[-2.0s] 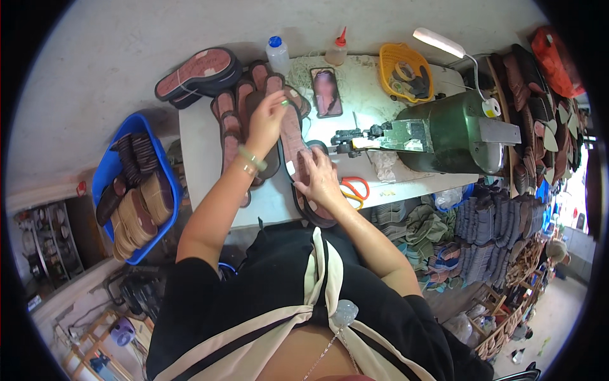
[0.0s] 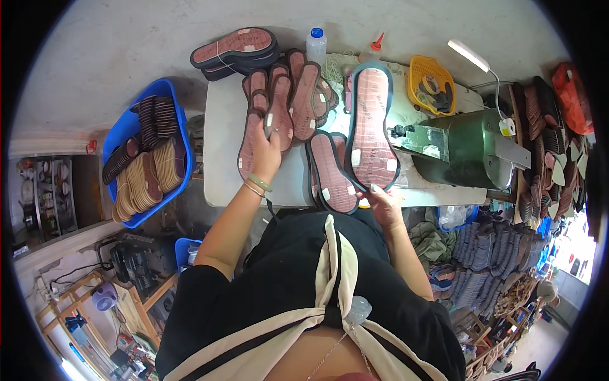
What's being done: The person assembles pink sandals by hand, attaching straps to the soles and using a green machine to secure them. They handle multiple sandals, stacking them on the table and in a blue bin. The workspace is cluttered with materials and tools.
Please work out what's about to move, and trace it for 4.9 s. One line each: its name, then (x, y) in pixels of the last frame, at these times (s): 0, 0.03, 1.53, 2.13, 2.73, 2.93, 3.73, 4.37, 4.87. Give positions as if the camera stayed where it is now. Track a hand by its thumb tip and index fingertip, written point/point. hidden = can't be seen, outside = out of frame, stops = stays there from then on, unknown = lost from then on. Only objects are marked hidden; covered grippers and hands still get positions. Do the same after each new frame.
pink sandal sole with dark edging: (371, 129) (370, 130) (364, 132) (353, 121) (341, 145) (343, 156) (375, 154) (378, 128) (360, 121)
pink sandal sole with dark underside: (279, 112) (279, 113) (353, 106) stops
left hand: (281, 135)/(268, 120) (278, 134)/(264, 120) (369, 138)/(372, 118) (364, 124)/(368, 118) (358, 134)/(357, 120) (359, 138)/(358, 120) (370, 131)/(348, 120) (377, 124)/(374, 89) (371, 125)/(370, 117)
right hand: (372, 186)/(363, 179) (371, 187)/(362, 180) (374, 159)/(363, 160) (375, 143)/(365, 154) (381, 141)/(373, 155) (382, 143)/(371, 153) (375, 201)/(362, 197) (381, 161)/(366, 165) (378, 143)/(363, 151)

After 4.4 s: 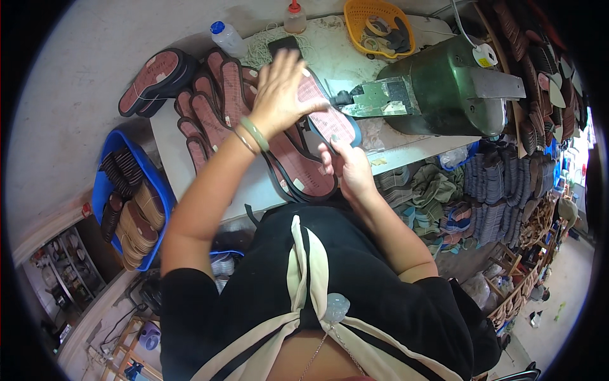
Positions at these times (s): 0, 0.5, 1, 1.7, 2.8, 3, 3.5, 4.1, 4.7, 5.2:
pink sandal sole with dark edging: (318, 105) (296, 102) (283, 154) (332, 150) (177, 120) (198, 123) (214, 125) stops
pink sandal sole with dark edging: (302, 164) (302, 164) (302, 164) (302, 164) (302, 164) (285, 158) (283, 161) (252, 182) (230, 202) (236, 195)
left hand: (319, 97)/(302, 59) (311, 101)/(311, 91) (314, 119)/(314, 102) (323, 110)/(301, 90) (202, 116)/(184, 110) (202, 121)/(166, 117) (221, 145)/(184, 141) (255, 176)/(258, 166) (227, 195)/(229, 186) (235, 189)/(236, 181)
right hand: (335, 140)/(320, 150) (326, 119)/(313, 134) (339, 121)/(332, 132) (348, 178)/(340, 165) (297, 194)/(291, 162) (304, 192)/(296, 163) (294, 191)/(298, 158) (348, 147)/(348, 137) (370, 140)/(372, 125) (339, 140)/(341, 129)

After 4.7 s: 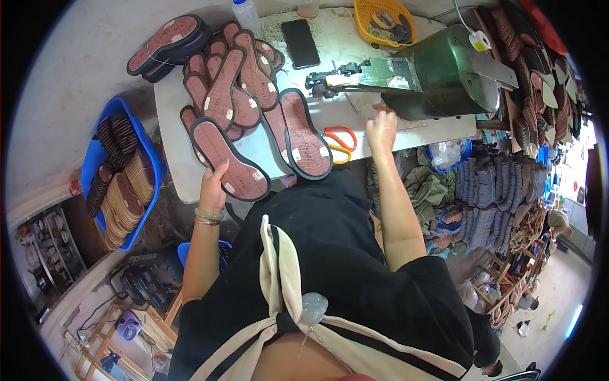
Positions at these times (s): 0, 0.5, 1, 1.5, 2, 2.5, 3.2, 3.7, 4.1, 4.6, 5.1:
pink sandal sole with dark edging: (228, 160) (237, 149) (233, 153) (234, 159) (241, 145) (284, 108) (330, 70) (327, 57) (314, 50) (301, 68) (312, 92)
left hand: (224, 162)/(226, 154) (233, 153)/(235, 147) (235, 161)/(238, 155) (245, 155)/(248, 147) (248, 141)/(254, 132) (293, 125)/(297, 118) (330, 76)/(324, 70) (317, 60)/(317, 66) (324, 77)/(326, 64) (311, 75)/(311, 65) (318, 81)/(309, 65)
right hand: (370, 121)/(373, 107) (340, 119)/(343, 108) (325, 93)/(325, 90) (332, 105)/(331, 99) (321, 113)/(324, 104) (296, 140)/(300, 121) (341, 93)/(343, 77) (334, 114)/(325, 119) (327, 93)/(321, 104) (335, 84)/(330, 105) (339, 92)/(328, 106)

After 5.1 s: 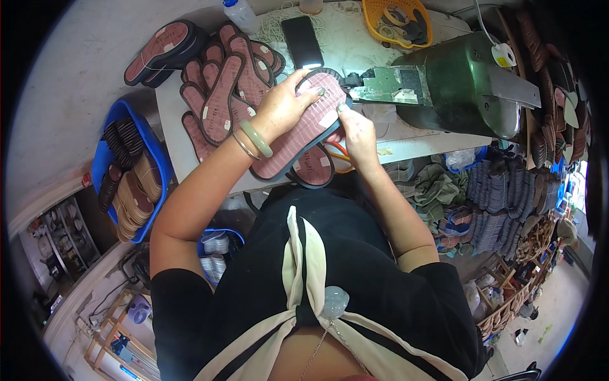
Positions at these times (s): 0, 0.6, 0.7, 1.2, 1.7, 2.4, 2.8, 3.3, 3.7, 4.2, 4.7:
pink sandal sole with dark edging: (300, 126) (331, 119) (332, 118) (329, 93) (309, 74) (295, 132) (336, 134) (338, 105) (294, 108) (274, 141) (293, 110)
left hand: (318, 93)/(309, 74) (321, 81)/(291, 77) (319, 77)/(287, 77) (322, 62)/(284, 41) (329, 80)/(330, 70) (320, 90)/(320, 72) (332, 92)/(315, 70) (327, 63)/(310, 51) (297, 72)/(306, 61) (268, 125)/(276, 105) (307, 112)/(306, 89)
right hand: (339, 107)/(328, 121) (339, 174)/(317, 169) (344, 171)/(327, 171) (354, 131)/(337, 141) (332, 102)/(314, 112) (336, 111)/(323, 121) (348, 166)/(344, 146) (361, 125)/(353, 118) (310, 134)/(306, 127) (285, 122)/(278, 112) (312, 122)/(305, 138)

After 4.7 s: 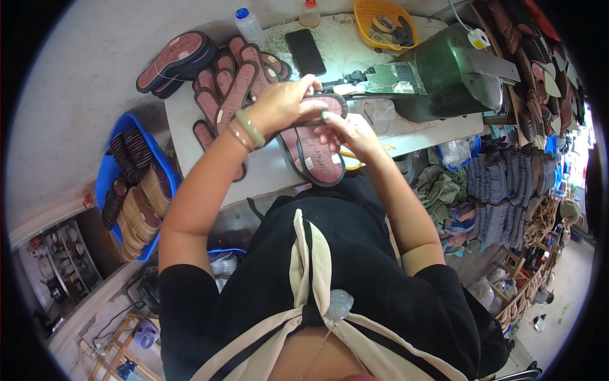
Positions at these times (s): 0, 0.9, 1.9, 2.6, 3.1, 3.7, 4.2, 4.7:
pink sandal sole with dark edging: (304, 110) (298, 108) (310, 110) (272, 134) (249, 115) (231, 93) stops
pink sandal sole with dark edging: (319, 154) (319, 154) (319, 154) (319, 154) (319, 154) (322, 138) (332, 133) (286, 132)
left hand: (321, 105)/(317, 87) (335, 84)/(329, 75) (316, 98)/(292, 80) (283, 151)/(275, 128) (260, 109)/(259, 98) (301, 145)/(298, 140) (304, 148)/(293, 132) (295, 146)/(302, 138)
right hand: (326, 115)/(319, 133) (338, 94)/(327, 111) (315, 147)/(320, 124) (248, 130)/(238, 120) (309, 138)/(307, 119) (323, 171)/(323, 146) (340, 167)/(334, 144) (312, 155)/(306, 130)

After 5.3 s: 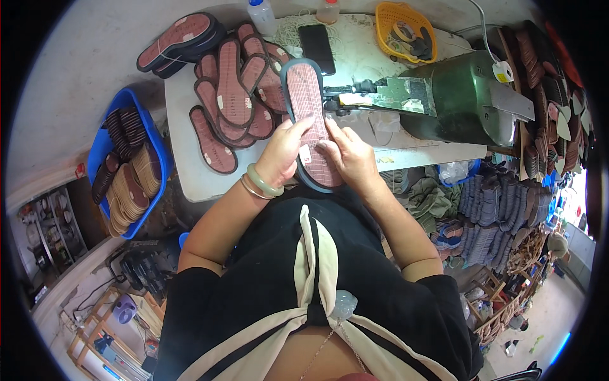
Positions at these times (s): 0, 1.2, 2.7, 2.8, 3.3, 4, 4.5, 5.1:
pink sandal sole with dark edging: (310, 124) (336, 63) (364, 113) (365, 109) (363, 82) (344, 61) (357, 94) (319, 223)
left hand: (312, 119)/(322, 116) (334, 89)/(336, 78) (339, 95)/(312, 85) (337, 90)/(308, 84) (332, 73)/(298, 56) (343, 84)/(343, 77) (330, 117)/(324, 99) (299, 164)/(327, 125)
right hand: (323, 144)/(329, 119) (341, 112)/(330, 125) (346, 180)/(325, 171) (355, 180)/(336, 174) (369, 139)/(353, 147) (344, 106)/(325, 115) (346, 133)/(341, 122) (345, 171)/(344, 155)

